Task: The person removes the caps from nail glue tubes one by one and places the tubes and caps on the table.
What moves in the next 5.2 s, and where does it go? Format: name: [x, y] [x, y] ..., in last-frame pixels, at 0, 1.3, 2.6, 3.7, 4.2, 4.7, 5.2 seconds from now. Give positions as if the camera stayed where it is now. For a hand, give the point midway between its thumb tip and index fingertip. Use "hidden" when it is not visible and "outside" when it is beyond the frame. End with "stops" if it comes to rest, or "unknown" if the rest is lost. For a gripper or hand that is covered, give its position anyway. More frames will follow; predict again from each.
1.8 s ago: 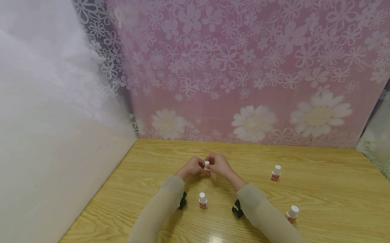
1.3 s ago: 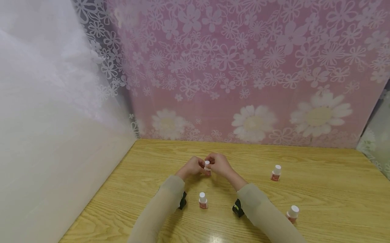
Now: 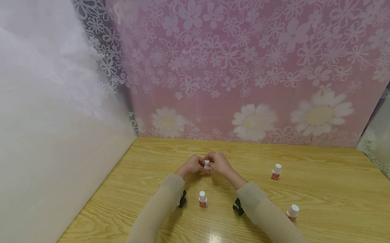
white brush cap: [207, 163] [208, 156] [209, 154] [217, 153] [219, 151] stops
right hand: [210, 161] [211, 154] [212, 152] [222, 150] stops

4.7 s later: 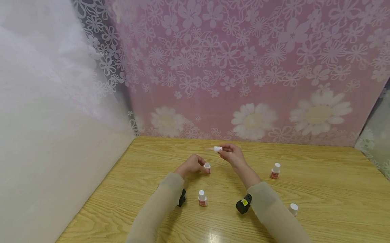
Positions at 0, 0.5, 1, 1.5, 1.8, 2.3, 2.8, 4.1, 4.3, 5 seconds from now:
white brush cap: [218, 149] [218, 148] [218, 148] [218, 149] [218, 149] [218, 151] [218, 152] [216, 162] [215, 164] [214, 169]
right hand: [224, 148] [223, 148] [223, 150] [224, 152] [224, 152] [222, 152] [221, 154] [220, 163] [219, 164] [218, 170]

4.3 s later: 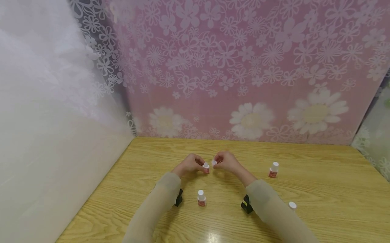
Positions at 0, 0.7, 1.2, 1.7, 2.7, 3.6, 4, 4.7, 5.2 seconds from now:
white brush cap: [214, 163] [212, 169] [212, 169] [212, 170] [211, 174] stops
left hand: [211, 168] [211, 168] [211, 168] [211, 168] [206, 155] [212, 162] [218, 164] [236, 164] [255, 168]
right hand: [218, 164] [217, 169] [217, 170] [217, 170] [221, 160] [232, 164] [245, 165] [266, 164] [280, 165]

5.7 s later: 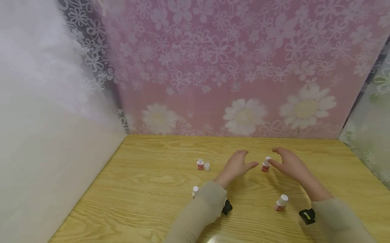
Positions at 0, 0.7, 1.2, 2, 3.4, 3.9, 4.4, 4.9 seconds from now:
left hand: [258, 157] [265, 161] [269, 163] [271, 167] stops
right hand: [273, 155] [270, 157] [270, 159] stops

